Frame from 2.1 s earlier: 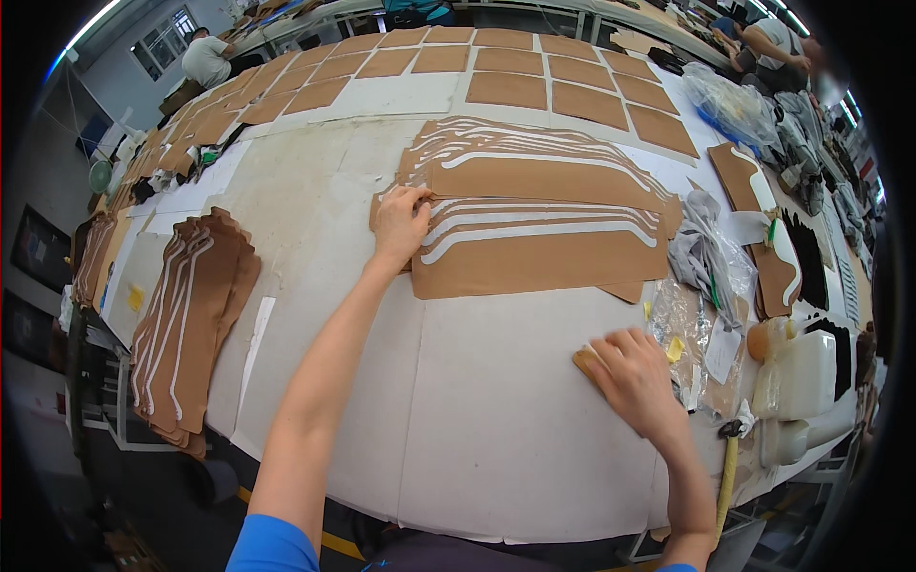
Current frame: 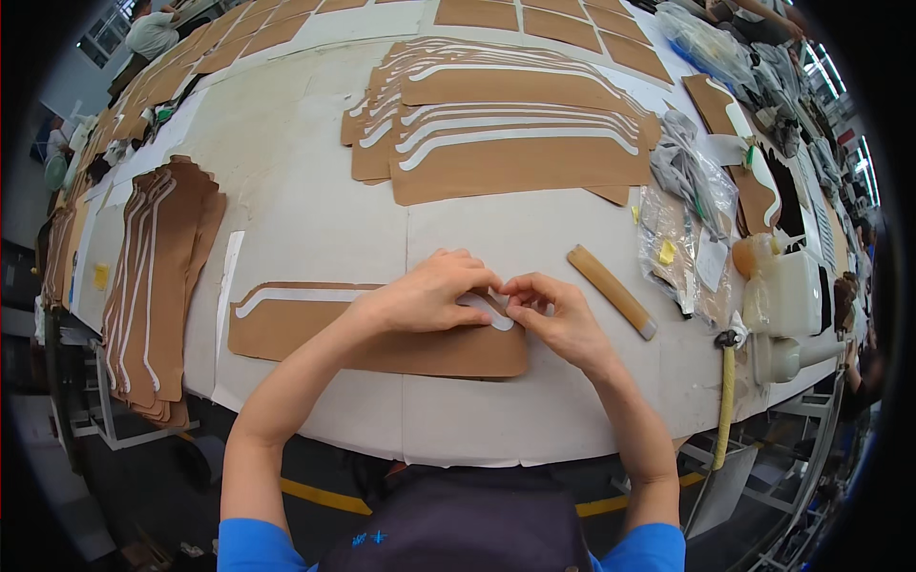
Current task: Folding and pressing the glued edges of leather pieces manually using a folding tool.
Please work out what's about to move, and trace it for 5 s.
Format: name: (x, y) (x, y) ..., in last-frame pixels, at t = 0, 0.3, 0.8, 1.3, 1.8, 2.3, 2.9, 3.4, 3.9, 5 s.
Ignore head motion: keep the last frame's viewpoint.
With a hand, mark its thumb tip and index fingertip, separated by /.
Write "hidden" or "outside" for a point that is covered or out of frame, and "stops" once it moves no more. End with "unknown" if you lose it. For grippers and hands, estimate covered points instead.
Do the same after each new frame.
brown leather piece with white strip: (375, 332) (382, 324) (383, 331) (383, 336) (380, 328) (388, 324) (363, 329) (399, 323) (411, 330) (418, 331)
left hand: (488, 324)/(500, 298) (495, 312)/(493, 305) (491, 307)/(496, 307) (482, 303)/(496, 314) (465, 323)/(483, 304) (366, 311)/(373, 289) (277, 314)/(264, 299) (280, 316)/(275, 292) (312, 326)/(291, 300) (300, 324)/(290, 293)
right hand: (510, 308)/(502, 292) (520, 313)/(517, 308) (518, 316)/(514, 312) (530, 328)/(515, 315) (516, 324)/(500, 298) (556, 326)/(537, 307) (372, 299)/(355, 282) (332, 281)/(324, 276) (313, 289)/(306, 287) (331, 281)/(308, 288)

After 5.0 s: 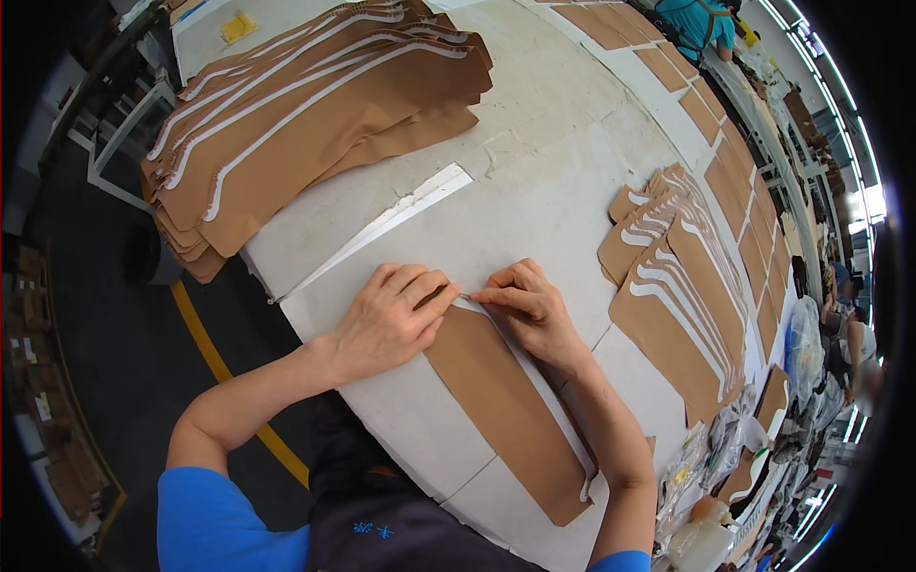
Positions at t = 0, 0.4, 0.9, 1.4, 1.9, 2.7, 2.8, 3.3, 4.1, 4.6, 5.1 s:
bamboo folding tool: (651, 449) (651, 449) (651, 449) (621, 473) (597, 480) (589, 491) (590, 488) (600, 467) (605, 459) (607, 436) (603, 413)
brown leather piece with white strip: (512, 403) (508, 407) (506, 396) (511, 387) (486, 369) (465, 380) stops
left hand: (432, 318)/(457, 289) (426, 318)/(453, 293) (424, 287)/(441, 269) (493, 266)/(514, 256) (528, 458)/(553, 442) (503, 478)/(535, 465) (504, 480)/(535, 464) (500, 479)/(534, 460) (500, 478)/(532, 456) (499, 476)/(528, 449) (498, 467)/(522, 437)
right hand: (494, 309)/(473, 298) (493, 315)/(464, 302) (599, 369)/(612, 334) (607, 473)/(625, 453) (563, 479)/(572, 455) (550, 495)/(557, 470) (551, 495)/(557, 469) (558, 484)/(557, 458) (563, 476)/(564, 458) (563, 464)/(558, 447) (560, 443)/(551, 428)

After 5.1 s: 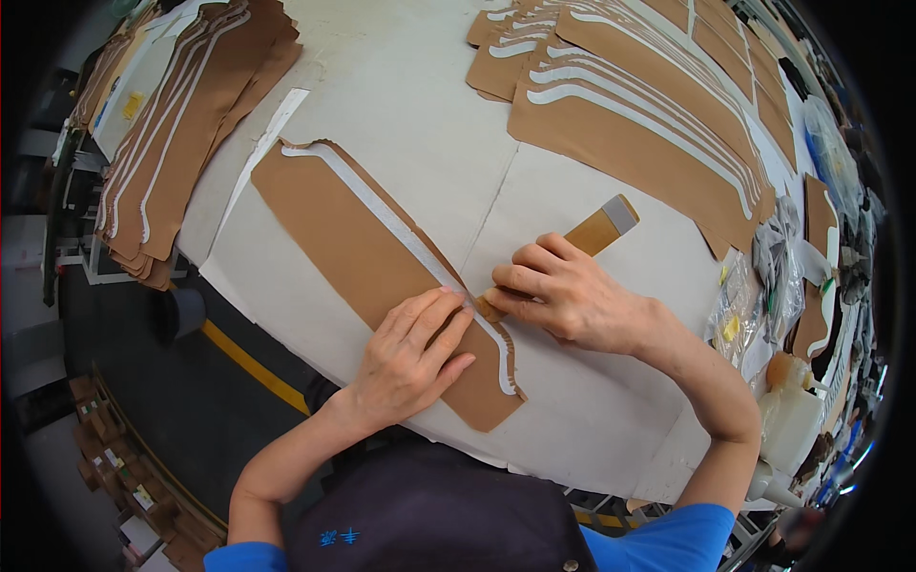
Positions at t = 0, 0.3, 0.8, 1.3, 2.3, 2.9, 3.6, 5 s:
bamboo folding tool: (561, 257) (537, 231) (483, 178) (414, 127) (372, 138) (355, 119) (326, 115) (647, 374)
brown leather piece with white strip: (386, 277) (382, 275) (379, 267) (364, 255) (361, 289) (347, 284) (347, 285) (388, 313)
left hand: (466, 365)/(470, 318) (446, 337)/(449, 295) (410, 298)/(405, 259) (378, 255)/(363, 204) (383, 287)/(353, 232) (373, 284)/(343, 227) (351, 266)/(326, 224) (398, 281)/(410, 241)
right hand: (524, 314)/(499, 297) (508, 292)/(478, 275) (480, 251)/(435, 235) (436, 194)/(391, 190) (410, 206)/(365, 195) (398, 194)/(352, 190) (348, 183)/(316, 183) (633, 357)/(643, 330)

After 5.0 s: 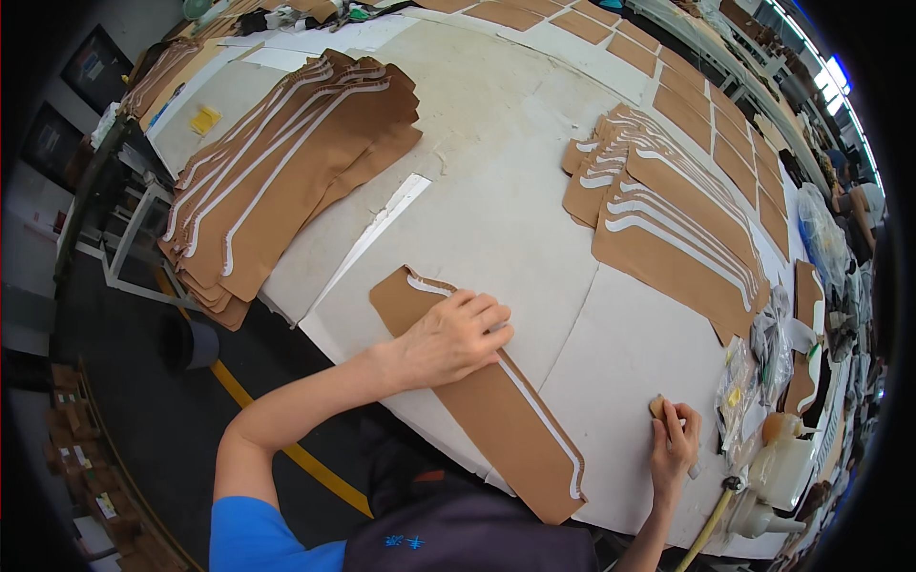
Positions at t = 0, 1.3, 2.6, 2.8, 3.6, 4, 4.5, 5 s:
bamboo folding tool: (673, 435) hidden (695, 435) stops
brown leather piece with white strip: (487, 389) (280, 173) stops
brown leather piece with white strip: (691, 206) (691, 206) (694, 212) (756, 230) (580, 376) (527, 376) (524, 379) (519, 366)
left hand: (489, 363)/(507, 331) (531, 222)/(534, 211) (600, 197)/(622, 168) (614, 209)/(631, 190) (504, 359)/(520, 340) (433, 337)/(455, 314) (513, 346)/(535, 325) (605, 375)/(615, 354)
right hand: (658, 426)/(667, 404) (640, 273)/(643, 261) (637, 155)/(641, 153) (808, 256)/(804, 257) (496, 429)/(503, 408) (641, 380)/(667, 340) (572, 421)/(626, 373) (629, 411)/(629, 394)

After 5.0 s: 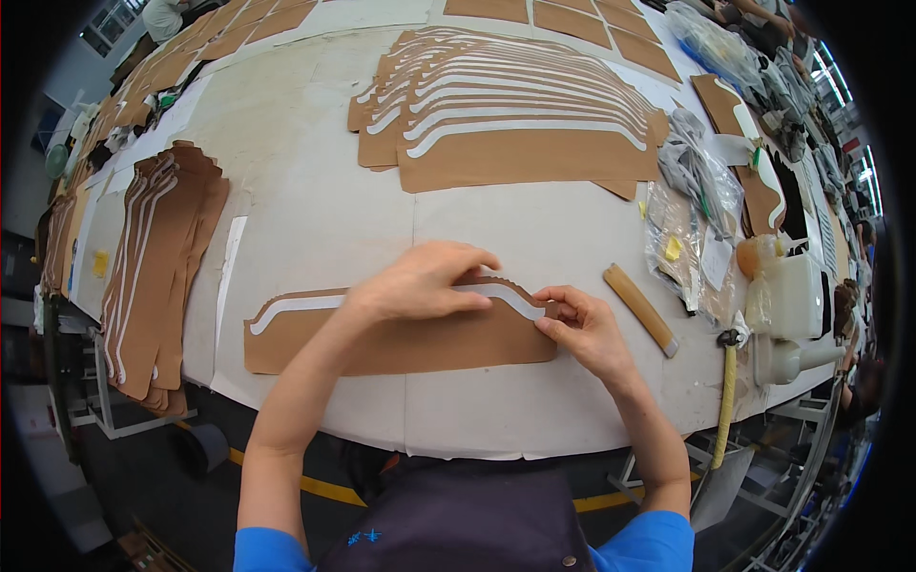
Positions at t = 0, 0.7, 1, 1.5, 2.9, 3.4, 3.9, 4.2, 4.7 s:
brown leather piece with white strip: (402, 330) (410, 347) (414, 344) (415, 342) (422, 337) stops
left hand: (483, 300)/(489, 271) (520, 329)/(523, 326) (517, 326)/(524, 330) (513, 315)/(526, 311) (317, 339)/(299, 308) (314, 341)/(301, 329) (334, 354)/(315, 324) (329, 351)/(314, 324) (320, 353)/(316, 318)
right hand: (540, 322)/(533, 303) (540, 339)/(539, 334) (547, 339)/(539, 333) (547, 355)/(535, 341) (551, 319)/(533, 306) (334, 319)/(330, 313) (345, 312)/(331, 314) (363, 305)/(327, 318) (360, 302)/(332, 306)

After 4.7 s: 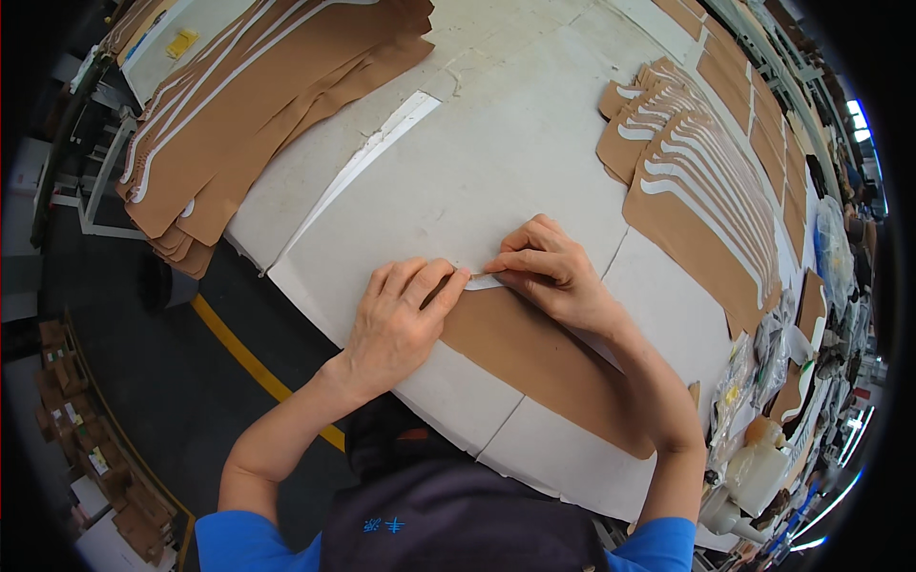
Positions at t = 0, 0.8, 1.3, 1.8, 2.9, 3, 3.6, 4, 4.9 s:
bamboo folding tool: (696, 400) (696, 400) (685, 420) (649, 411) (642, 420) (643, 417) (648, 397) (649, 382) (638, 345)
brown leather piece with white strip: (551, 357) (545, 361) (518, 316) (505, 313) (480, 326) stops
left hand: (431, 305)/(462, 272) (438, 282)/(449, 252) (391, 147)/(400, 128) (570, 403)/(594, 382) (544, 430)/(580, 403) (542, 430)/(578, 404) (541, 429)/(575, 402) (544, 428)/(572, 396) (539, 409)/(553, 370)
right hand: (511, 283)/(486, 270) (526, 303)/(494, 267) (674, 420)/(694, 401) (617, 415)/(628, 387) (605, 434)/(612, 404) (606, 431)/(612, 403) (609, 419)/(611, 392) (613, 407)/(611, 389) (604, 381)/(597, 362)

